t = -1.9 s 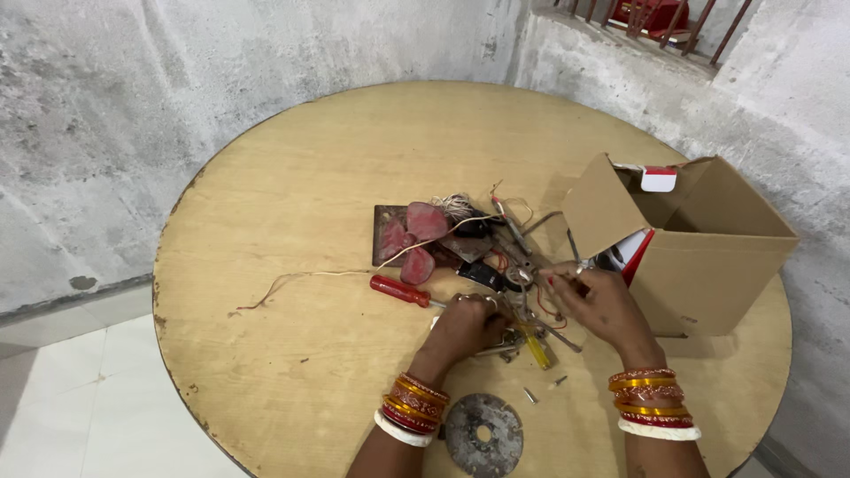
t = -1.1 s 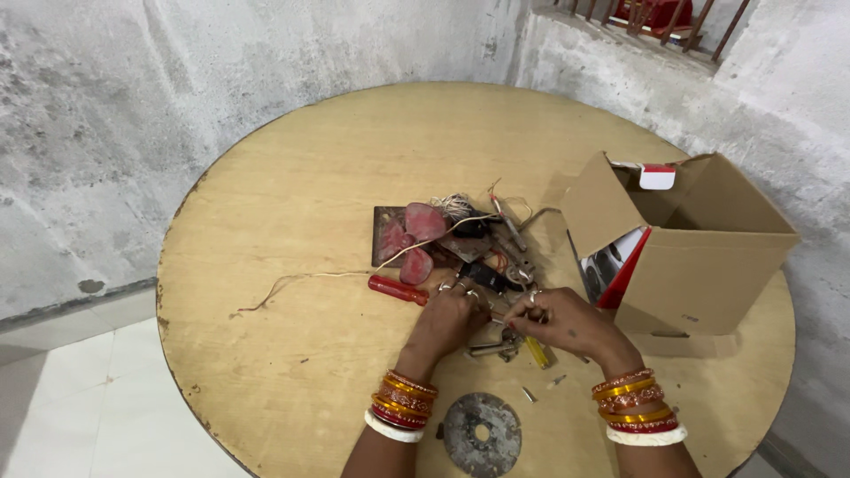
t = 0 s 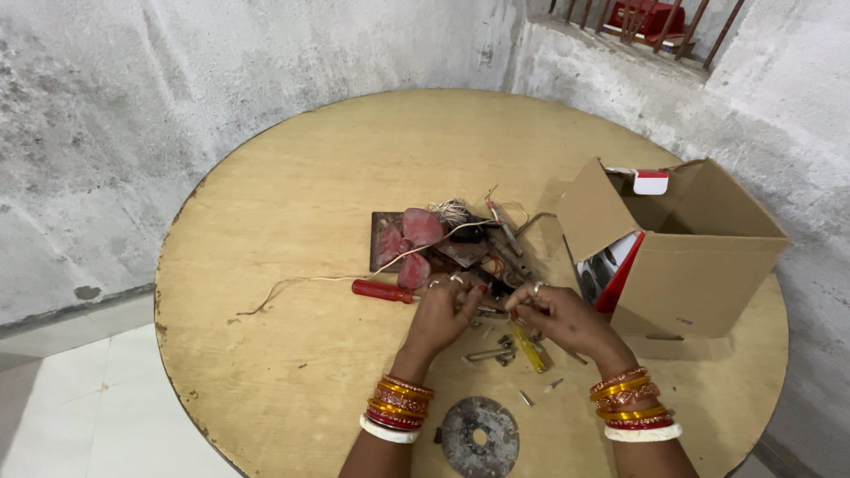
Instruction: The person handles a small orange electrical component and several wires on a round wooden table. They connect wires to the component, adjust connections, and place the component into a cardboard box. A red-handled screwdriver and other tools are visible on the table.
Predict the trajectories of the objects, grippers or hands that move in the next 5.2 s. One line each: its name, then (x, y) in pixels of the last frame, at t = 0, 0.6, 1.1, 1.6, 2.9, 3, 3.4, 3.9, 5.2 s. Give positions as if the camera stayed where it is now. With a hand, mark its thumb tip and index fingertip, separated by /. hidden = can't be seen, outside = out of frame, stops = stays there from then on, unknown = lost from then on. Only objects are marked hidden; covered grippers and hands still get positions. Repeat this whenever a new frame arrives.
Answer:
grey strip with white connectors: hidden (539, 224) (673, 195) hidden hidden hidden hidden hidden hidden
small metal terminal pieces: hidden hidden hidden hidden hidden hidden hidden (486, 297) (486, 319)
left hand: (478, 290)/(477, 288) (460, 267)/(463, 256) (469, 279)/(479, 276) (471, 280)/(481, 278) (483, 314)/(477, 309) (481, 310)/(477, 305) (474, 293)/(473, 297) (474, 285)/(476, 289) (487, 300)/(500, 288)
right hand: (515, 310)/(508, 307) (574, 260)/(564, 252) (673, 238)/(677, 224) (671, 240)/(672, 223) (508, 346)/(502, 334) (504, 346)/(504, 336) (501, 344)/(501, 336) (516, 291)/(508, 284) (517, 298)/(504, 292)

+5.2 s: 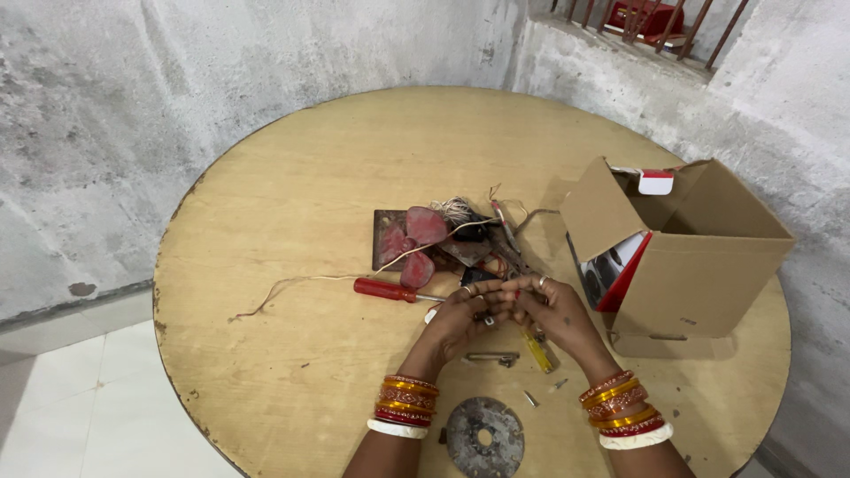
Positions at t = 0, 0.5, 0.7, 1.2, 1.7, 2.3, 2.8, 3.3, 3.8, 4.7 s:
small metal terminal pieces: (487, 317) (486, 305) (488, 302) (489, 304) (487, 303) (475, 297) (475, 304) (475, 306) (472, 303) (479, 302)
left hand: (489, 298)/(501, 287) (489, 304)/(503, 281) (489, 301)/(503, 275) (493, 308)/(506, 274) (494, 298)/(504, 277) (491, 298)/(500, 285) (489, 292)/(497, 285) (485, 284)/(493, 284) (480, 281)/(488, 278) (472, 276)/(490, 276)
right hand: (519, 296)/(506, 291) (522, 301)/(505, 287) (518, 299)/(504, 287) (504, 306)/(495, 294) (509, 299)/(501, 291) (542, 276)/(534, 262) (666, 214)/(650, 200) (559, 246)/(554, 236) (492, 284)/(483, 274) (653, 225)/(641, 221)

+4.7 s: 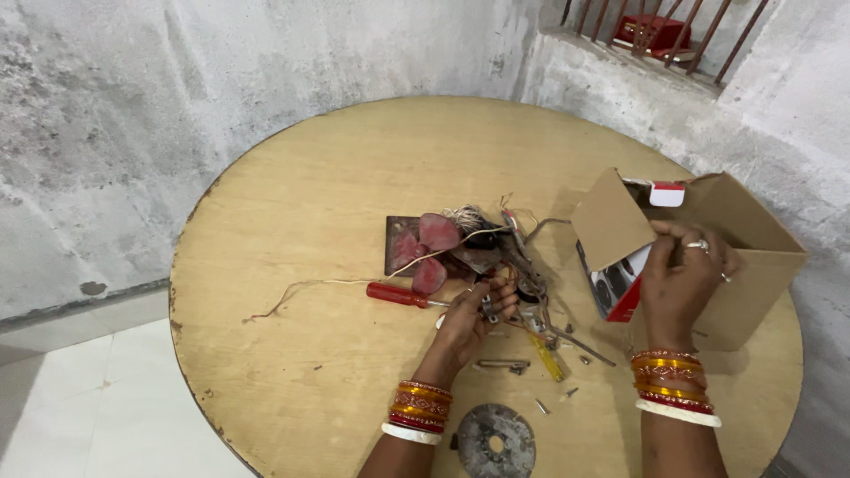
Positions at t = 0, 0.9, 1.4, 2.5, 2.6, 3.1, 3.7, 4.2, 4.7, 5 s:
orange and white electrical component with red wire: (441, 323) (441, 323) (441, 323) (441, 323) (441, 323) (441, 323) (441, 323) (441, 323) (484, 317) (485, 336)
left hand: (483, 282)/(501, 283) (471, 275)/(501, 277) (474, 274)/(505, 275) (459, 268)/(474, 270) (460, 270)/(472, 276) (493, 284)/(500, 294) (474, 297)/(476, 293) (472, 300)/(468, 298) (475, 295)/(471, 284) (471, 299)/(468, 281)
right hand: (666, 235)/(654, 231) (490, 319)/(483, 306) (600, 254)/(592, 238) (540, 282)/(528, 273) (516, 303)/(506, 294) (509, 319)/(507, 307) (534, 273)/(521, 270) (546, 263)/(541, 253) (478, 335)/(483, 309) (492, 347)/(476, 344)

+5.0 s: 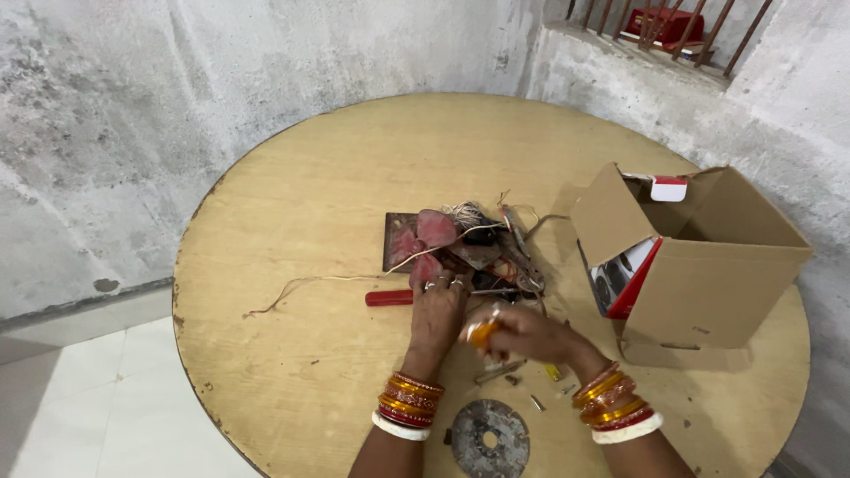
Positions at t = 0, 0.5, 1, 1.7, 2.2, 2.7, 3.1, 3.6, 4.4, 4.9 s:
orange and white electrical component with red wire: (481, 332) (582, 323) (502, 278) (514, 264) (505, 269) (494, 297) (513, 262) (520, 266) (552, 254) (519, 261)
left hand: (470, 296)/(466, 278) (462, 293)/(462, 290) (464, 269)/(487, 271) (500, 290)/(496, 290) (493, 287)/(491, 293) (472, 269)/(479, 280) (498, 283)/(503, 290) (501, 288)/(501, 290) (506, 299)/(509, 299) (513, 308)/(516, 306)
right hand: (488, 343)/(473, 340) (597, 310)/(576, 331) (512, 281)/(501, 269) (524, 270)/(520, 262) (513, 280)/(510, 260) (511, 294)/(494, 282) (526, 269)/(521, 255) (531, 273)/(524, 250) (568, 263)/(563, 242) (529, 267)/(525, 248)

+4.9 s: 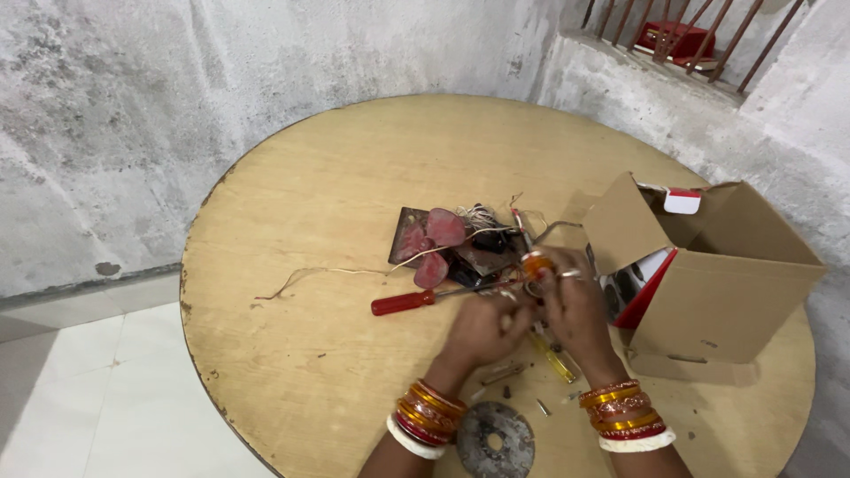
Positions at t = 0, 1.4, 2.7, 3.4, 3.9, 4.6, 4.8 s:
orange and white electrical component with red wire: (537, 264) (504, 294) (593, 258) (552, 266) (515, 286) (566, 256) (582, 249)
left hand: (527, 311)/(530, 310) (493, 282)/(496, 296) (510, 298)/(504, 297) (503, 287)/(505, 286) (473, 265)/(484, 260) (508, 297)/(511, 286) (496, 281)/(494, 269)
right hand: (544, 271)/(541, 252) (519, 302)/(507, 270) (603, 271)/(595, 241) (569, 272)/(556, 251) (530, 289)/(513, 270) (576, 264)/(565, 246) (591, 258)/(586, 242)

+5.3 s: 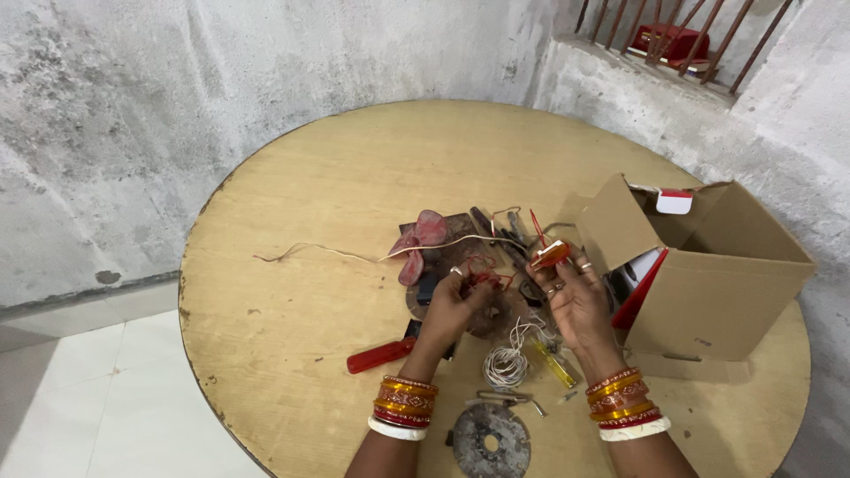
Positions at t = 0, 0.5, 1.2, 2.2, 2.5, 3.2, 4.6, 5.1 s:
orange and white electrical component with red wire: (550, 255) (545, 256) (563, 248) (633, 236) (644, 233) (530, 273) (499, 286) (506, 282)
left hand: (488, 286)/(490, 273) (510, 313)/(508, 297) (509, 295)/(514, 286) (426, 251)/(440, 252) (339, 255)/(356, 247) (492, 278)/(493, 247) (464, 278)/(471, 244) (492, 276)/(491, 279)
right hand: (562, 262)/(558, 243) (559, 265)/(555, 243) (577, 257)/(574, 235) (640, 245)/(648, 225) (650, 245)/(664, 228) (544, 270)/(528, 254) (512, 297)/(500, 266) (520, 290)/(511, 265)

